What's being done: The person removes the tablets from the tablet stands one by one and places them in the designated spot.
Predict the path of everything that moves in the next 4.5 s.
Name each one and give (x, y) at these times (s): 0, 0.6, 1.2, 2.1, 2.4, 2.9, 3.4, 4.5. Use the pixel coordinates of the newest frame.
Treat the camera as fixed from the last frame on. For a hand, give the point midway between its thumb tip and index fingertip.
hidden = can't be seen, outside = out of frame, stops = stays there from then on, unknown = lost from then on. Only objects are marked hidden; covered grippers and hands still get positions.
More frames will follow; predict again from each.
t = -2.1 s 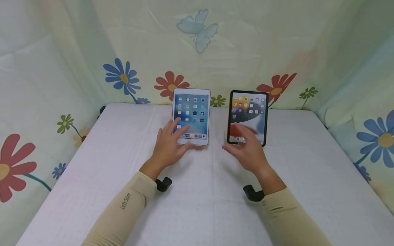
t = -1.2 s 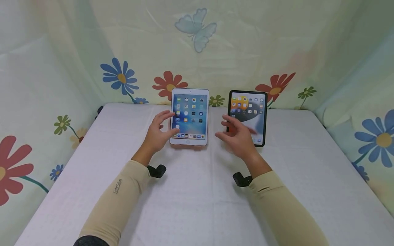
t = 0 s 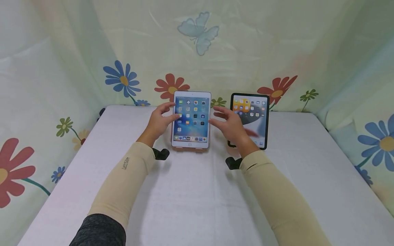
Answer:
right hand: (220, 113) (218, 111) (214, 110) (211, 108) (211, 107) (211, 106) stops

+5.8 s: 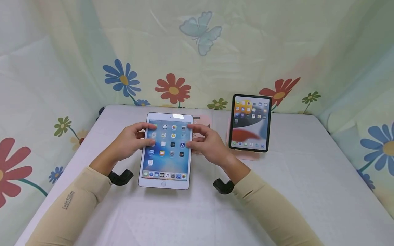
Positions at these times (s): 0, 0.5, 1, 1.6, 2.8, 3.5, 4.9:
white tablet: (167, 150) (161, 165) (156, 176) (151, 183) (147, 184) (145, 174) (145, 171)
left hand: (164, 135) (158, 149) (154, 159) (150, 167) (147, 168) (145, 160) (144, 155)
right hand: (195, 134) (189, 148) (184, 158) (180, 166) (175, 168) (171, 160) (172, 158)

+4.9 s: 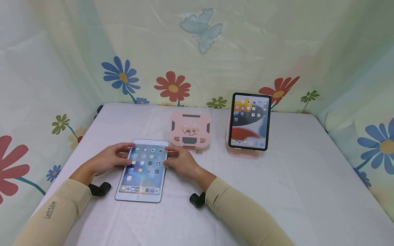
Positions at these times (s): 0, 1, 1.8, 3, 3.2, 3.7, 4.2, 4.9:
left hand: (143, 153) (141, 152) (141, 151) (156, 144) (164, 138) (192, 119) (217, 109) (239, 103)
right hand: (172, 156) (173, 157) (174, 157) (192, 146) (209, 137) (256, 121) (281, 113) (286, 107)

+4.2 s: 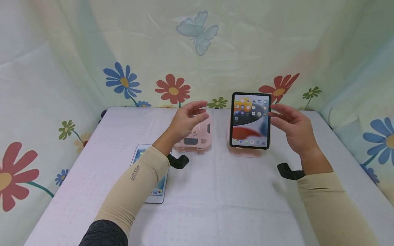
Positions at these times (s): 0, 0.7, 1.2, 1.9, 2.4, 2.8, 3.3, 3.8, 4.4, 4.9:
left hand: (216, 110) (238, 102) (245, 105) (248, 106) (249, 107) (248, 106) (247, 106) (247, 103) (246, 102) (243, 106)
right hand: (280, 110) (286, 104) (281, 107) (276, 106) (272, 107) (272, 105) (273, 104) (274, 101) (274, 101) (272, 106)

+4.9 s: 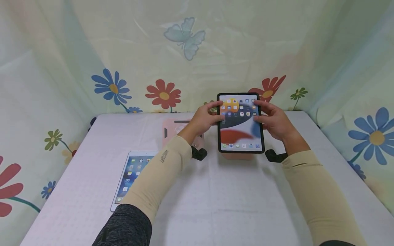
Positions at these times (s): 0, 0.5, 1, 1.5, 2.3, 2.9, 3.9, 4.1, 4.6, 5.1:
black tablet: (240, 122) (246, 128) (257, 137) (269, 149) (281, 161) (286, 167) (290, 172) stops
left hand: (233, 109) (238, 113) (248, 122) (260, 132) (270, 144) (276, 151) (280, 158) (282, 159) stops
right hand: (261, 107) (267, 112) (279, 122) (293, 134) (304, 147) (307, 153) (312, 158) (312, 159) (313, 158) (315, 155)

